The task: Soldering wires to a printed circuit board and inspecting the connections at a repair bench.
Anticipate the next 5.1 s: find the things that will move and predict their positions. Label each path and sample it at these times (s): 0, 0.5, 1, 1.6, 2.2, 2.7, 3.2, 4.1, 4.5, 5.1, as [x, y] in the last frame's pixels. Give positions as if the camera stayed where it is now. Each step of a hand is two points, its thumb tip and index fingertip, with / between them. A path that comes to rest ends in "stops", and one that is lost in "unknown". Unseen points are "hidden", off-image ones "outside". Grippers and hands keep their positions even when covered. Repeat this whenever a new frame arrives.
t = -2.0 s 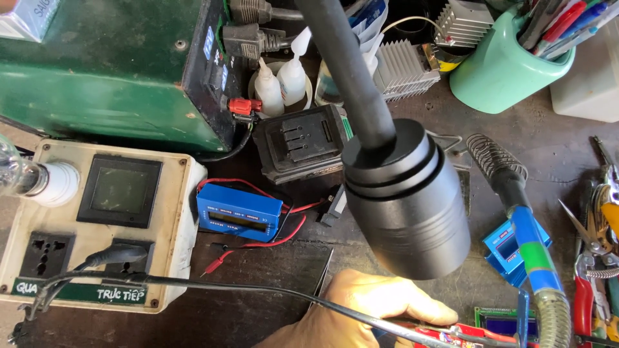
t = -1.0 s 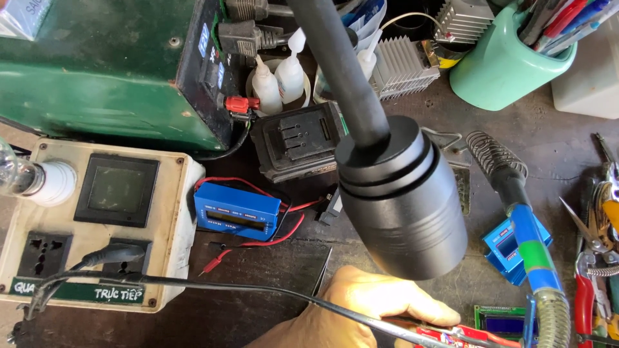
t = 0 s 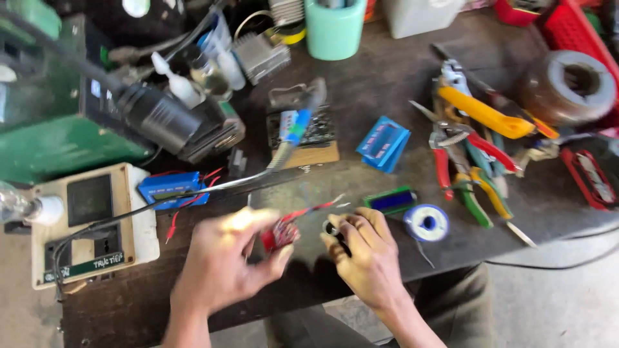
red circuit board with wires: [281, 235] [303, 274] [301, 275] [310, 284] [308, 284] [308, 284] [308, 284] [312, 287] [321, 291] [323, 297]
green LCD module: [391, 201] [391, 201] [391, 201] [369, 216] [372, 221] [327, 302] [296, 299] [289, 290] [294, 283] [298, 284]
small black magnifier loupe: [332, 229] [328, 217] stops
left hand: [290, 252]/[283, 222] [308, 274]/[285, 262] [312, 287]/[291, 266] [310, 309]/[294, 281] [291, 305]/[286, 292] [313, 332]/[302, 289] [289, 308]/[279, 277] [283, 300]/[272, 269] [314, 317]/[275, 258] [318, 316]/[282, 260]
right hand: [326, 231]/[335, 219] [342, 237]/[347, 226] [372, 229]/[387, 208] [362, 223]/[375, 208] [367, 240]/[376, 217] [350, 343]/[340, 333] [332, 311]/[341, 274] [316, 299]/[308, 264] [323, 305]/[306, 270] [327, 315]/[309, 277]

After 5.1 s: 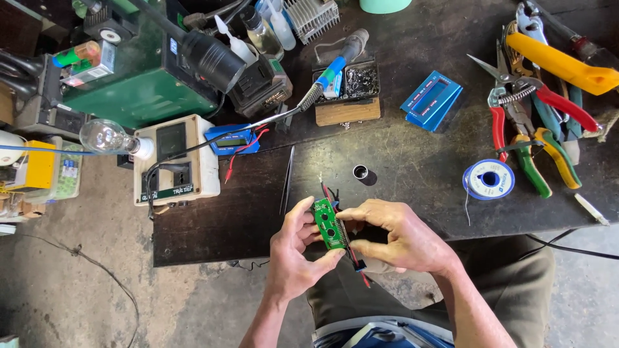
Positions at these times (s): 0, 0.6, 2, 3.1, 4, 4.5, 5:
red circuit board with wires: [344, 232] [346, 231] [338, 123] [367, 111] [347, 121] [347, 122] [349, 118]
green LCD module: [329, 226] [332, 227] [324, 125] [322, 126] [327, 123] [328, 127] [341, 134]
left hand: [343, 253]/[314, 201] [344, 260]/[320, 202] [335, 153]/[330, 93] [319, 114]/[322, 93] [322, 142]/[339, 88] [317, 155]/[341, 96] [327, 163]/[351, 108]
right hand: [348, 250]/[335, 216] [354, 254]/[342, 217] [342, 157]/[342, 116] [374, 142]/[383, 93] [351, 143]/[358, 106] [352, 147]/[356, 111] [350, 148]/[352, 108]

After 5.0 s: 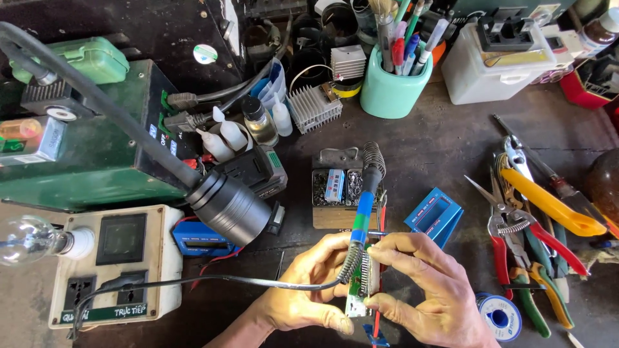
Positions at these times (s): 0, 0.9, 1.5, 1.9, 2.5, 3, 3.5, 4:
red circuit board with wires: [375, 274] [371, 278] [371, 279] [370, 282] [370, 283] [371, 282] [369, 286] [368, 289]
green LCD module: [358, 280] [354, 285] [354, 287] [357, 289] [357, 287] [354, 291] stops
left hand: [347, 328]/[365, 241] [349, 329]/[361, 247] [350, 333]/[361, 249] [350, 335]/[361, 257] [354, 331]/[363, 256] [349, 336]/[359, 258] [354, 337]/[359, 250] [354, 337]/[357, 248]
right hand: [369, 301]/[373, 252] [361, 297]/[370, 257] [362, 300]/[373, 260] [363, 303]/[371, 263] [362, 302]/[370, 265] [365, 305]/[373, 264] stops

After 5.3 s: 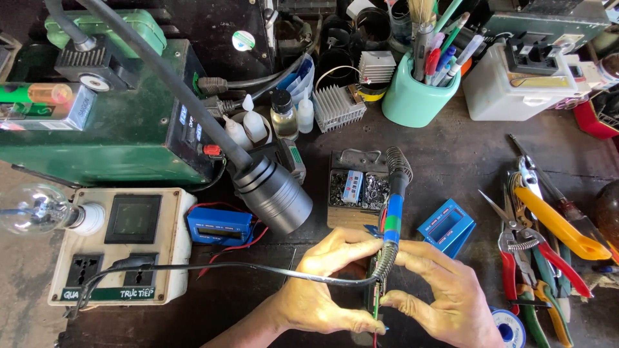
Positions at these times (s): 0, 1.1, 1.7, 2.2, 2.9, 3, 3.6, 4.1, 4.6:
red circuit board with wires: [381, 280] [384, 273] [383, 272] [373, 268] [372, 267] [368, 267] [363, 260] [361, 261] [369, 271]
green LCD module: [373, 287] [372, 277] [373, 280] [367, 279] [353, 269] [352, 270] [341, 265] [342, 266] [352, 281]
left hand: [379, 333]/[383, 242] [372, 313]/[373, 252] [372, 310]/[368, 259] [357, 264]/[375, 264] [319, 243]/[386, 276] [318, 244]/[383, 272] [310, 235]/[374, 266] [313, 239]/[375, 265] [355, 259]/[378, 267]
right hand: [382, 300]/[389, 257] [385, 277]/[377, 264] [391, 277]/[381, 258] [392, 279]/[388, 262] [399, 281]/[394, 262] [407, 281]/[397, 259] [394, 289]/[392, 257] [397, 274]/[389, 260] [395, 276]/[388, 266]

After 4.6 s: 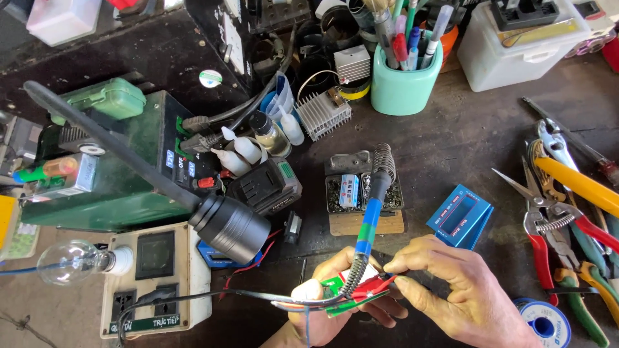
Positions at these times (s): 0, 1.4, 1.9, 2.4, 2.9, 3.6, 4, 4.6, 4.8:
red circuit board with wires: [368, 282] [391, 297] [394, 299] [433, 287] [440, 299] [440, 292] [435, 290] [425, 285] [424, 282]
green LCD module: [352, 295] [384, 304] [387, 308] [381, 288] [383, 308] [379, 311] [376, 309] [370, 308] [365, 307]
left hand: [349, 273]/[381, 275] outside/[385, 262] outside/[387, 262] [377, 340]/[380, 249] outside/[389, 269] outside/[389, 263] outside/[385, 263] outside/[378, 261] outside/[376, 262]
right hand: [396, 284]/[387, 275] [393, 298]/[389, 274] [393, 295]/[393, 276] [425, 305]/[438, 263] [445, 329]/[436, 270] [457, 319]/[432, 259] [448, 318]/[429, 260] [439, 311]/[422, 258] [444, 309]/[419, 256]

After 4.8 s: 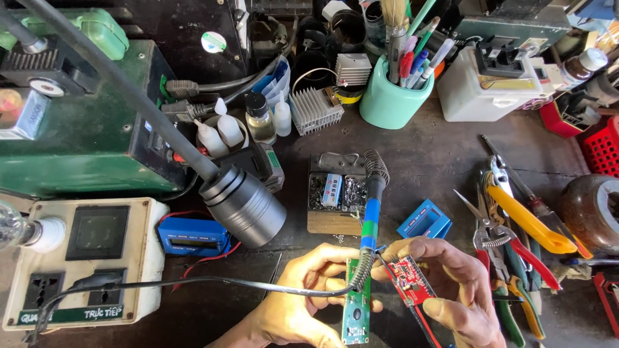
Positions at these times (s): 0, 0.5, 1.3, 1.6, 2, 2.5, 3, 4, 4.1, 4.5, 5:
red circuit board with wires: [410, 280] [407, 282] [373, 288] [371, 290] [371, 283] [377, 282] [379, 285] [377, 289] stops
green LCD module: [357, 301] [358, 300] [365, 299] [364, 302] [359, 295] [353, 295] [356, 297] [369, 296] stops
left hand: outside/[364, 258] outside/[363, 256] outside/[373, 256] outside/[369, 256] outside/[363, 253] outside/[357, 252] outside/[360, 257] [374, 342]/[376, 257] [374, 342]/[376, 258] [372, 344]/[375, 258] [371, 347]/[376, 261]
right hand: [428, 305]/[406, 256] [420, 312]/[405, 259] [369, 309]/[377, 268] [371, 312]/[377, 266] [375, 311]/[375, 263] [378, 306]/[377, 260] [379, 308]/[381, 263] [372, 305]/[377, 265] [372, 306]/[378, 266] [372, 309]/[378, 268] [372, 312]/[381, 270]

